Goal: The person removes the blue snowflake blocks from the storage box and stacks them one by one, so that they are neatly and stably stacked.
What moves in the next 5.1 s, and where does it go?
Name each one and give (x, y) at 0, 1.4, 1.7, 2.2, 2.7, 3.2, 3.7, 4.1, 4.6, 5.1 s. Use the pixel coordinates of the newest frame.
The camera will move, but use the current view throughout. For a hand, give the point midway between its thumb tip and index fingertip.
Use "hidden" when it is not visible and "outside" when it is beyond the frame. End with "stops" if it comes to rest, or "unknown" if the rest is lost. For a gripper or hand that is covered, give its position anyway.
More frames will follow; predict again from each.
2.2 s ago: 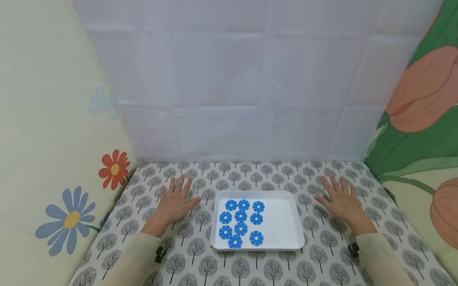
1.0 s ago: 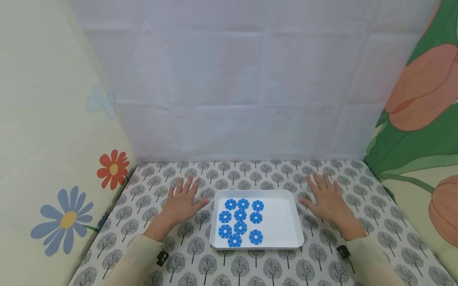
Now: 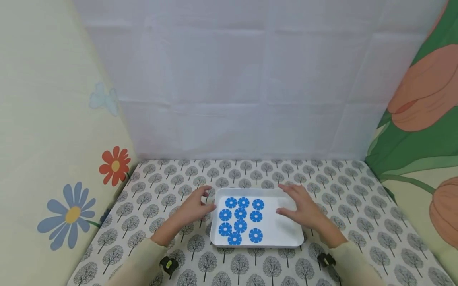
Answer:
blue snowflake block: (255, 235) (255, 235) (255, 235) (256, 235) (256, 235) (258, 234) (267, 224) (277, 215) (294, 207) (308, 203)
left hand: (199, 194) (202, 206) stops
right hand: (262, 196) (240, 227) (240, 232) (239, 235) (239, 235) (241, 233) (250, 224) (261, 215) (277, 206) (290, 201)

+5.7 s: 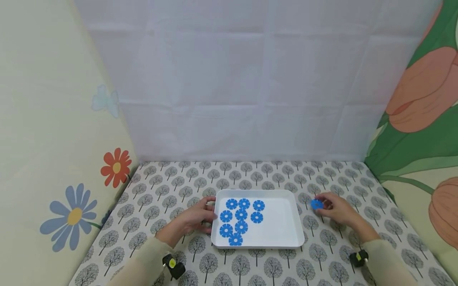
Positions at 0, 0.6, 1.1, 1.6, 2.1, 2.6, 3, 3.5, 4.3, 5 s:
right hand: (299, 203) (300, 207) (296, 204) (281, 199) (265, 200) (253, 205) (248, 208) (244, 213) (239, 217) (240, 218)

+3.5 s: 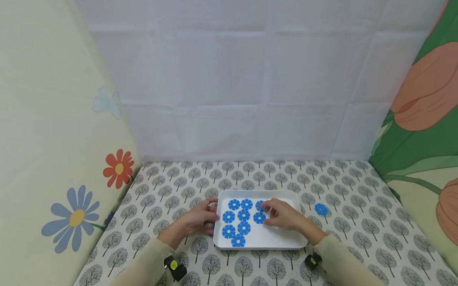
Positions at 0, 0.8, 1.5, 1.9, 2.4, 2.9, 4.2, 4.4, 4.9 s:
blue snowflake block: (260, 218) (260, 218) (260, 218) (263, 215) (273, 209) (288, 202) (317, 201) (319, 201) (321, 205)
right hand: (246, 214) (242, 218) (242, 218) (246, 216) (257, 208) (271, 202) (299, 199) (301, 200) (303, 204)

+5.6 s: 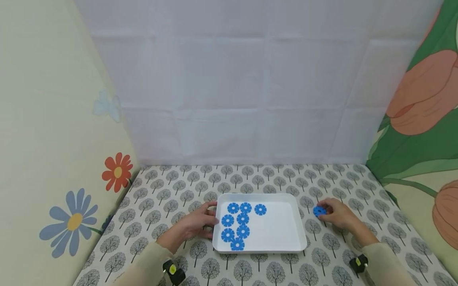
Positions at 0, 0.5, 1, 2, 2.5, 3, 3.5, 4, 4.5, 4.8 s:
right hand: (301, 210) (302, 210) (301, 205) (263, 199) (252, 205) (246, 208) (243, 209) stops

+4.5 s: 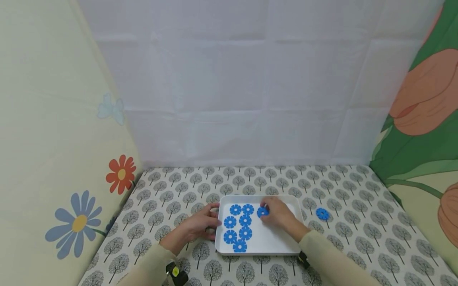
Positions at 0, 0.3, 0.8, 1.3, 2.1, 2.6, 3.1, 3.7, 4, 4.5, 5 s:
blue snowflake block: (263, 212) (263, 212) (263, 211) (269, 207) (293, 202) (307, 202) (319, 204) (325, 209) (324, 211) stops
right hand: (245, 212) (246, 213) (246, 212) (252, 206) (276, 201) (290, 201) (301, 203) (308, 209) (308, 210) stops

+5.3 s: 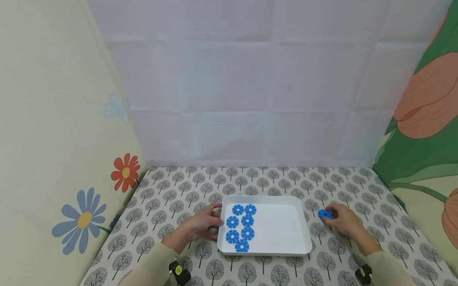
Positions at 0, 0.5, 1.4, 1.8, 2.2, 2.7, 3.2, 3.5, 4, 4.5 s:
blue snowflake block: (248, 234) (248, 234) (248, 234) (248, 234) (248, 234) (248, 234) (248, 233) (248, 233) (249, 233) (256, 224)
right hand: (308, 213) (307, 208) (263, 204) (248, 210) (239, 215) (233, 226) (231, 232) (230, 234) (232, 234) (239, 225)

